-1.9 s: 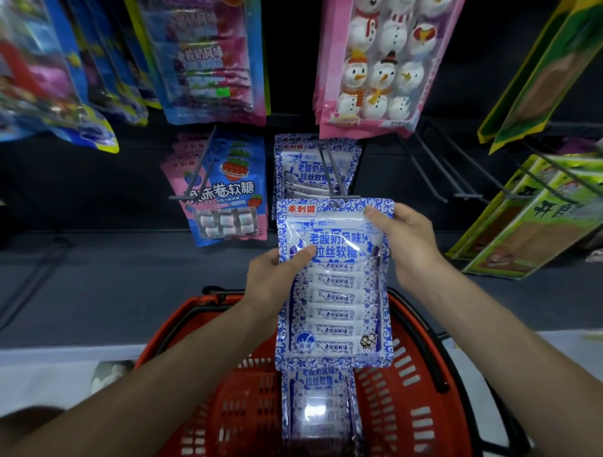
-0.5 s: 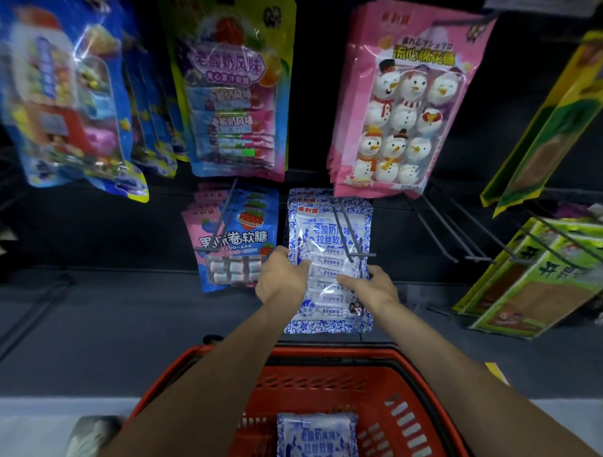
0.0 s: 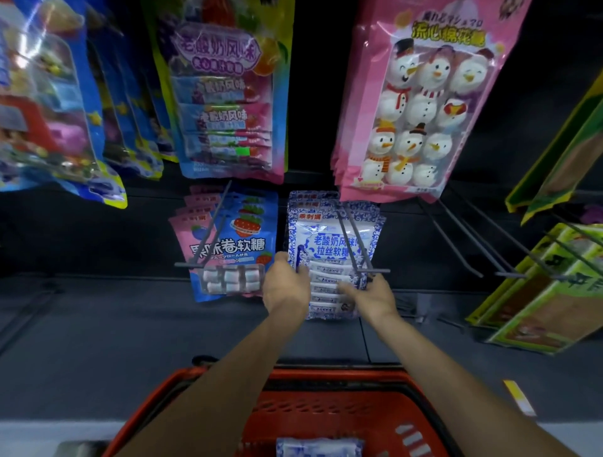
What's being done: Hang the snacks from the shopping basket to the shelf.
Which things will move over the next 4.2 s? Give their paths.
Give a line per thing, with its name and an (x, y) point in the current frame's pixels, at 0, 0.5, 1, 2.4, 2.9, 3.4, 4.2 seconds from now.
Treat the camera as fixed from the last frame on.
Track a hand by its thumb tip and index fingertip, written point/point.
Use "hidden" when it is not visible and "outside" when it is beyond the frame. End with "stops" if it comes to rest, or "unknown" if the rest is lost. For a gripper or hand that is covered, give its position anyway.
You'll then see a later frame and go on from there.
blue and white candy packet: (330, 264) (326, 257) (329, 260) (327, 242) stops
blue and white candy packet: (319, 449) (319, 449) (319, 449) (319, 449) (319, 449) (319, 449) outside
left hand: (299, 262)/(282, 255) (294, 223)/(284, 214) (299, 215)/(287, 215) (305, 264)/(297, 249) (318, 440)/(298, 363) outside outside
right hand: (337, 287)/(352, 281) (366, 232)/(376, 236) (370, 216)/(375, 216) (361, 258)/(380, 246) (359, 444)/(368, 358) outside outside

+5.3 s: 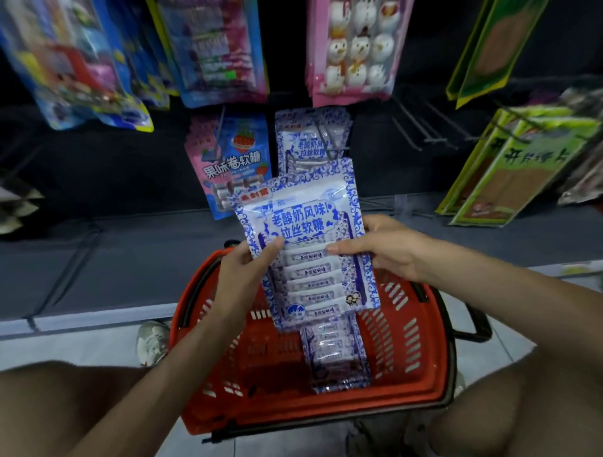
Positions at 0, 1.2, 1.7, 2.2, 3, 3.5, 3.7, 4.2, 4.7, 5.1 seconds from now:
blue and white candy packet: (308, 249) (341, 227) (336, 230) (328, 211) (323, 184) (316, 174) (313, 171) stops
left hand: (283, 238)/(281, 248) (321, 204)/(322, 207) (316, 201)/(315, 210) (313, 167)/(286, 183) (303, 152)/(293, 171) (299, 152)/(275, 157) (293, 146)/(271, 139) (285, 133)/(280, 135) (285, 126)/(279, 128) (287, 126)/(279, 127)
right hand: (326, 258)/(326, 239) (353, 197)/(355, 196) (346, 193)/(349, 197) (340, 185)/(350, 196) (329, 173)/(349, 185) (325, 190)/(337, 190) (329, 164)/(340, 162) (343, 134)/(350, 133) (343, 127)/(353, 126) (344, 127)/(352, 125)

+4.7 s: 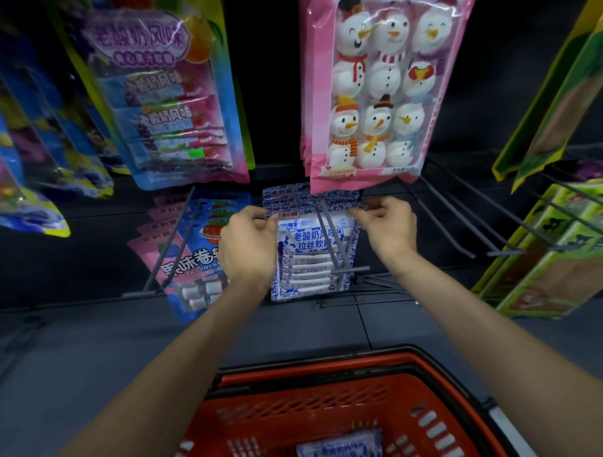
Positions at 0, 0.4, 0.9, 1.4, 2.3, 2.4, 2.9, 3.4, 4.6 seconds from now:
blue and white candy packet: (339, 447) (339, 447) (339, 447) (339, 447) (339, 447) outside outside outside (336, 388)
left hand: (274, 210)/(265, 212) (276, 210)/(266, 210) (269, 222)/(259, 211) (265, 361)/(260, 322) outside outside outside outside (301, 370)/(301, 360)
right hand: (351, 207)/(363, 204) (352, 207)/(362, 203) (346, 228)/(371, 213) (343, 326)/(363, 293) outside outside outside outside/(345, 433) (380, 327)/(370, 322)

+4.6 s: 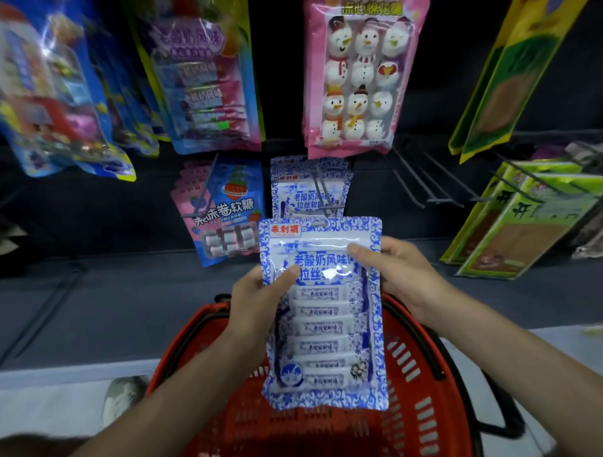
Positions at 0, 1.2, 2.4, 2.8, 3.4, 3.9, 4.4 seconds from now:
blue and white candy packet: (323, 313) (333, 296) (318, 241) (315, 234) (312, 224) (313, 219) (312, 218)
left hand: (296, 270)/(297, 268) (311, 254)/(310, 257) (301, 228)/(279, 227) (296, 230)/(273, 222) (291, 221)/(273, 211) (277, 184)/(277, 185) (265, 180)/(275, 176)
right hand: (351, 247)/(346, 247) (358, 232)/(355, 235) (326, 230)/(355, 229) (323, 225)/(354, 222) (324, 232)/(341, 227) (349, 189)/(349, 186) (359, 169)/(353, 178)

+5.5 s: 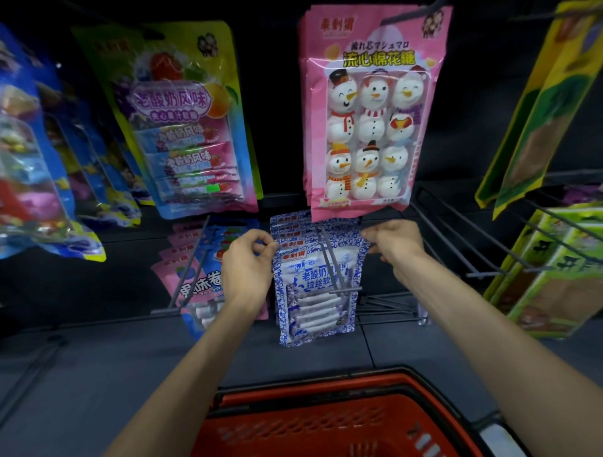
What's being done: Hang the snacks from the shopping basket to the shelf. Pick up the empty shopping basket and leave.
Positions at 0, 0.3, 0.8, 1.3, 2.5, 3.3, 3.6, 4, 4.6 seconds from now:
red shopping basket: (325, 435) (325, 435) (325, 435) (325, 435) (325, 435) (325, 435) (325, 435) outside outside
left hand: (273, 240)/(275, 245) (270, 236)/(272, 239) (272, 259)/(274, 247) (274, 260)/(272, 238) outside/(185, 432) outside outside outside/(144, 448) outside
right hand: (361, 234)/(362, 235) (361, 228)/(367, 233) (364, 251)/(364, 245) (362, 252)/(365, 243) outside/(393, 359) outside/(406, 451) outside/(440, 446) outside/(480, 436) outside

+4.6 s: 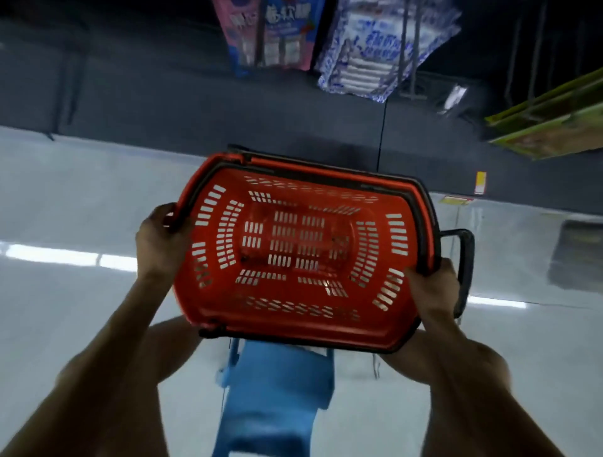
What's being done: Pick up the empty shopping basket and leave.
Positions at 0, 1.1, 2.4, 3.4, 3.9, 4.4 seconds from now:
red shopping basket: (301, 250) outside hidden hidden hidden hidden

